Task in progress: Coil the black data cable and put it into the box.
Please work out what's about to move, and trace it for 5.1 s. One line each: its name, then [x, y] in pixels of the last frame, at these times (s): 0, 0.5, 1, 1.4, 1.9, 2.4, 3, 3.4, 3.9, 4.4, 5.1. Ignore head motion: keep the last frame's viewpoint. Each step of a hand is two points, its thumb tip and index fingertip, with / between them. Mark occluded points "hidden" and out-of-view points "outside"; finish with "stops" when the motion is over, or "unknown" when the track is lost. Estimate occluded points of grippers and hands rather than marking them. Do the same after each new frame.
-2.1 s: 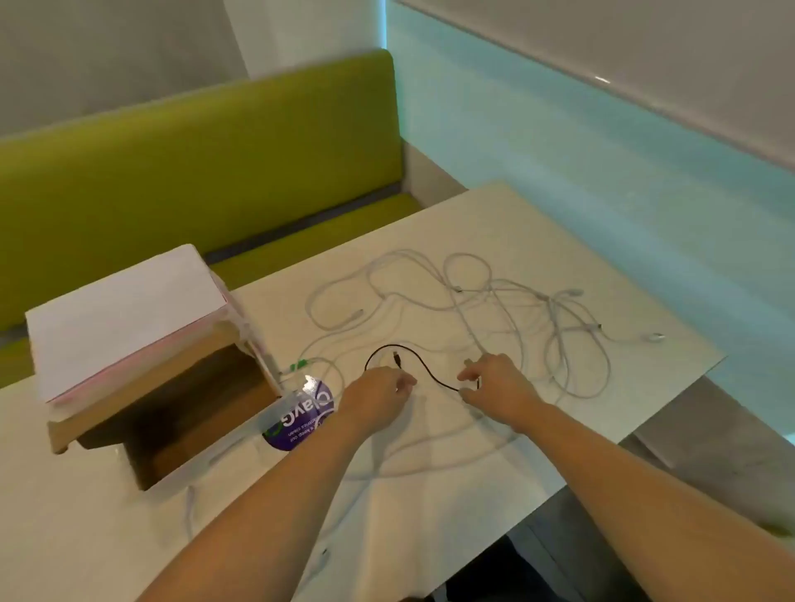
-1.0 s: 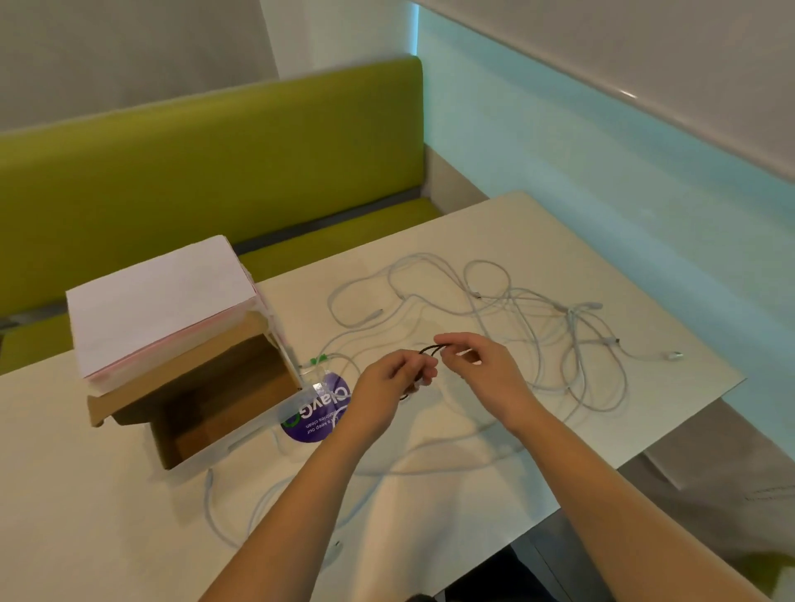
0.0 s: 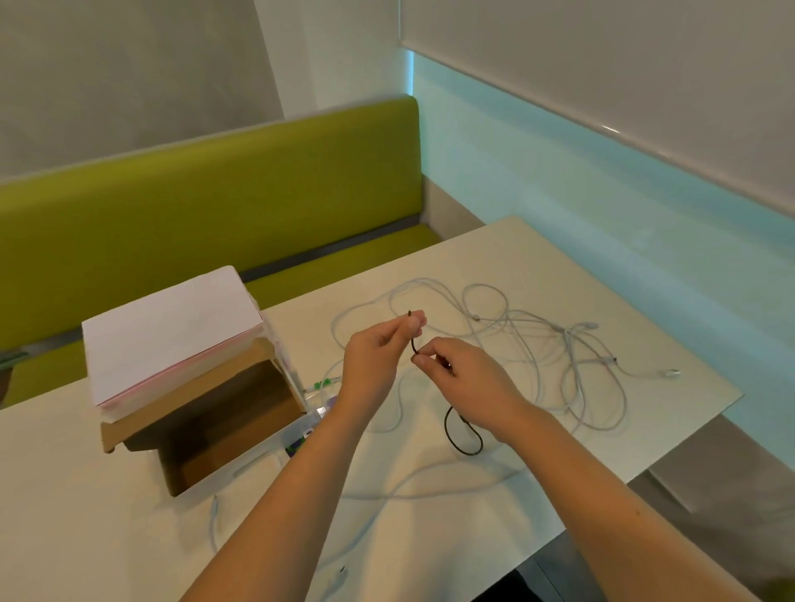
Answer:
black data cable: [441, 379] [470, 358] [424, 339] [418, 360] [430, 357] [422, 352] [437, 354] [438, 360] [433, 352] stops
left hand: [415, 317]/[422, 312] [414, 344]/[436, 354] [403, 325]/[430, 326] [404, 326]/[418, 331] [422, 339]/[427, 366] [404, 338]/[418, 348] [421, 331]/[432, 355] [428, 354]/[434, 351] [423, 336]/[425, 336] [434, 341]/[435, 344] [434, 342]/[426, 343]
right hand: [418, 354]/[415, 362] [449, 319]/[439, 325] [437, 343]/[415, 329] [418, 359]/[423, 384] [443, 343]/[443, 361] [433, 352]/[417, 352] [454, 350]/[444, 366] [455, 354]/[452, 378] [447, 349]/[433, 363] [453, 348]/[442, 365] [451, 345]/[444, 364]

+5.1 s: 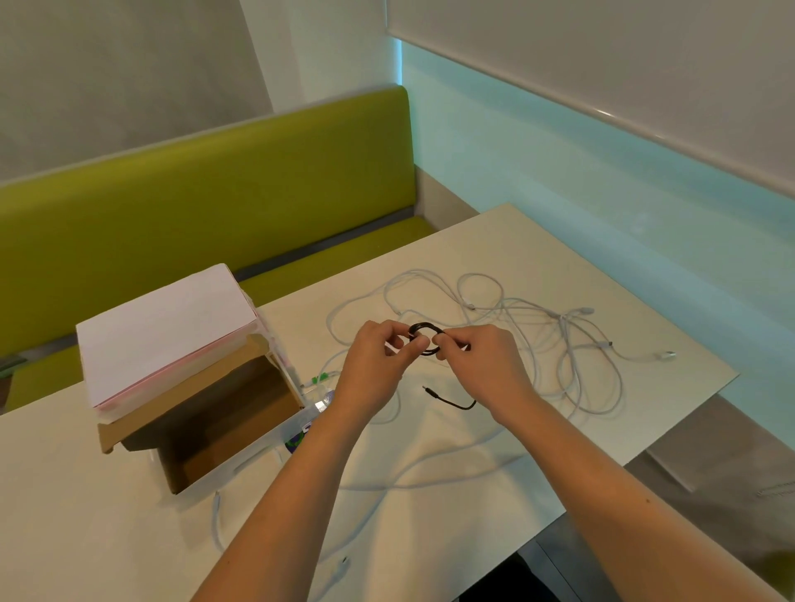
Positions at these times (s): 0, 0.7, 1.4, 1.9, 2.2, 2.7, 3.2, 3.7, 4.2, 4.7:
black data cable: [425, 340] [423, 351] [412, 331] [419, 332] [430, 336] [426, 325] [404, 315] [413, 322] [413, 342] [398, 341]
left hand: [427, 332]/[419, 333] [421, 341]/[430, 333] [394, 321]/[397, 321] [403, 329]/[408, 332] [416, 334]/[422, 336] [411, 317]/[413, 316] [390, 301]/[391, 300] [403, 313]/[403, 309] [422, 336]/[422, 327] [385, 330]/[394, 330]
right hand: [444, 334]/[437, 354] [436, 341]/[438, 365] [445, 375]/[439, 373] [454, 330]/[446, 322] [447, 333]/[432, 324] [423, 366]/[417, 342] [438, 407]/[427, 392] [428, 341]/[418, 335] [438, 333]/[424, 331] [443, 355]/[436, 348]

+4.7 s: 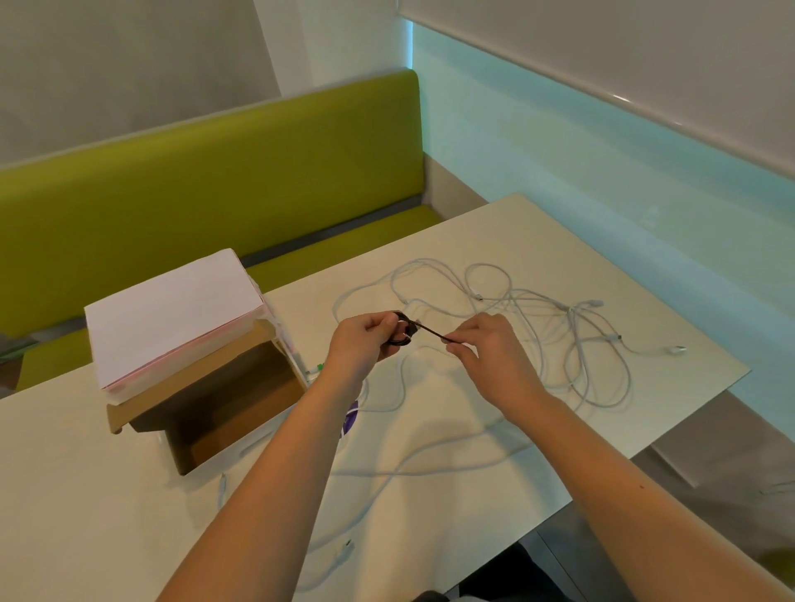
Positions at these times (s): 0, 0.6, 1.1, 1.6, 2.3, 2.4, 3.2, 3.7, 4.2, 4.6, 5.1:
black data cable: [405, 329] [420, 327] [427, 331] [430, 330] [412, 317] [411, 317] [425, 326] [416, 316] [424, 332] [422, 331] [418, 334]
left hand: [392, 317]/[402, 318] [402, 322]/[412, 317] [411, 324]/[419, 319] [415, 326]/[427, 322] [393, 311]/[402, 304] [392, 310]/[400, 304] [407, 318]/[413, 313] [395, 312]/[407, 305] [422, 313]/[410, 317] [410, 316]/[401, 306] [409, 323]/[423, 315]
right hand: [450, 344]/[444, 337] [452, 315]/[446, 317] [453, 317]/[443, 320] [422, 339]/[417, 329] [443, 383]/[433, 364] [445, 388]/[435, 368] [434, 366]/[424, 359] [438, 344]/[435, 351] [435, 332]/[434, 344] [443, 336]/[433, 337] [443, 329]/[433, 332]

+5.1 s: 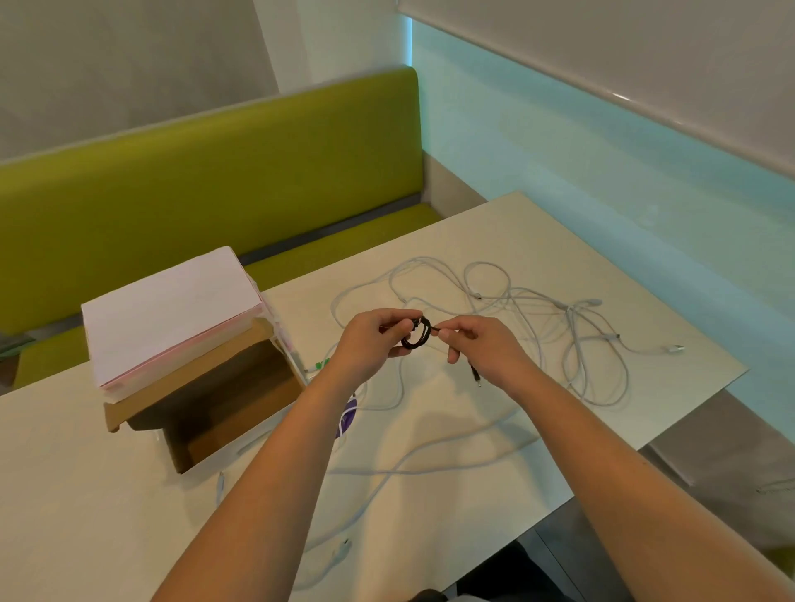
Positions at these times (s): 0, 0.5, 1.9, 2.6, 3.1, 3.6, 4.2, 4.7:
black data cable: [416, 333] [414, 324] [415, 316] [420, 322] [419, 322] [429, 325] [411, 326] [360, 345]
left hand: [407, 322]/[422, 314] [399, 320]/[410, 314] [403, 313]/[403, 303] [408, 323]/[411, 315] [412, 329]/[413, 318] [420, 329]/[424, 317] [400, 329]/[401, 316] [348, 341]/[355, 336]
right hand: [441, 328]/[432, 331] [447, 333]/[446, 330] [425, 355]/[422, 349] [437, 330]/[436, 324] [431, 319]/[430, 314] [435, 321]/[429, 315] [412, 326]/[412, 336] [357, 343]/[369, 349]

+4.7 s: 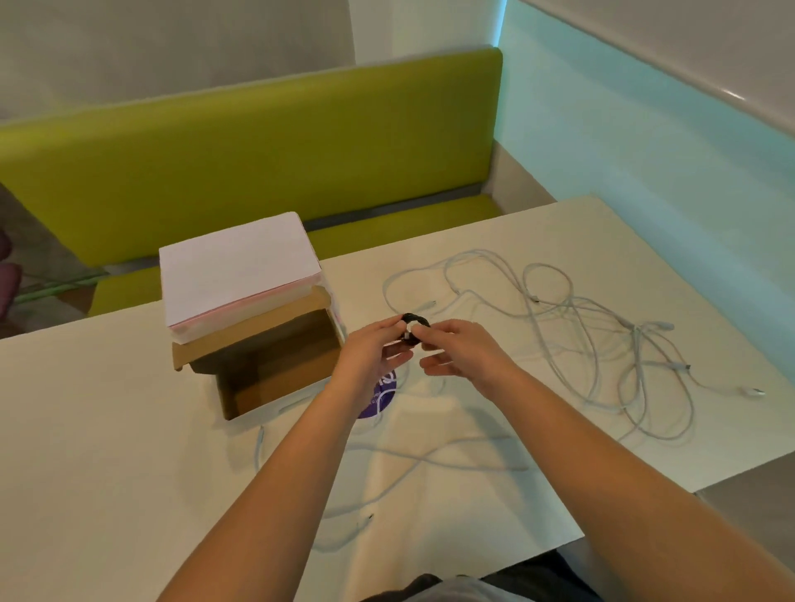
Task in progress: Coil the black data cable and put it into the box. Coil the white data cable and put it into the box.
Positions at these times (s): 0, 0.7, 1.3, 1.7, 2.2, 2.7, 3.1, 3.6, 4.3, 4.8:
black data cable: [414, 329] [310, 348] [327, 363] stops
thin white data cable: [534, 359] [534, 359] [534, 359] [534, 359] [534, 359] [425, 370] [442, 316] [448, 313] [445, 338] [448, 308]
left hand: [403, 324]/[409, 320] [312, 349]/[301, 344] [327, 355]/[321, 350] [339, 358]/[324, 350] [360, 373]/[358, 369] [399, 394]/[399, 410] [395, 320]/[406, 351] [432, 307]/[455, 294] [442, 316]/[462, 319] [432, 287]/[468, 300]
right hand: [412, 327]/[421, 335] [354, 337]/[353, 338] [352, 347]/[359, 342] [373, 343]/[371, 348] [395, 412]/[381, 398] [426, 370]/[423, 369] [485, 325]/[481, 334] [461, 348]/[461, 366] [459, 341]/[462, 354] [470, 283]/[455, 284]

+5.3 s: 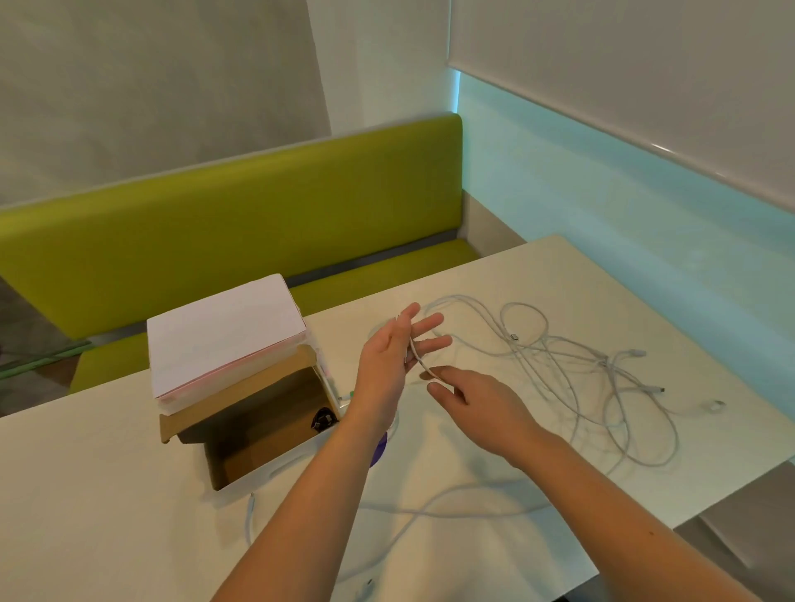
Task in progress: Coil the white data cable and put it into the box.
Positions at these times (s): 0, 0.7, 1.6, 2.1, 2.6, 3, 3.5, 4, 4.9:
thin white data cable: [419, 356] [474, 333] [526, 269] [554, 256] [543, 277] [527, 303] [563, 289] [549, 287] [594, 303]
left hand: [404, 313]/[422, 305] [449, 331]/[464, 356] [455, 270]/[475, 276] [502, 294]/[515, 316] [504, 307]/[522, 321] [539, 278]/[559, 295] [599, 247]/[632, 259] [585, 235]/[583, 228] [633, 261]/[655, 287]
right hand: [432, 380]/[423, 374] [502, 340]/[485, 336] [594, 327]/[578, 336] [629, 291]/[610, 297] [634, 299]/[622, 322] [622, 321]/[621, 315] [595, 289]/[585, 288] [640, 294]/[616, 313] [674, 265]/[667, 281]

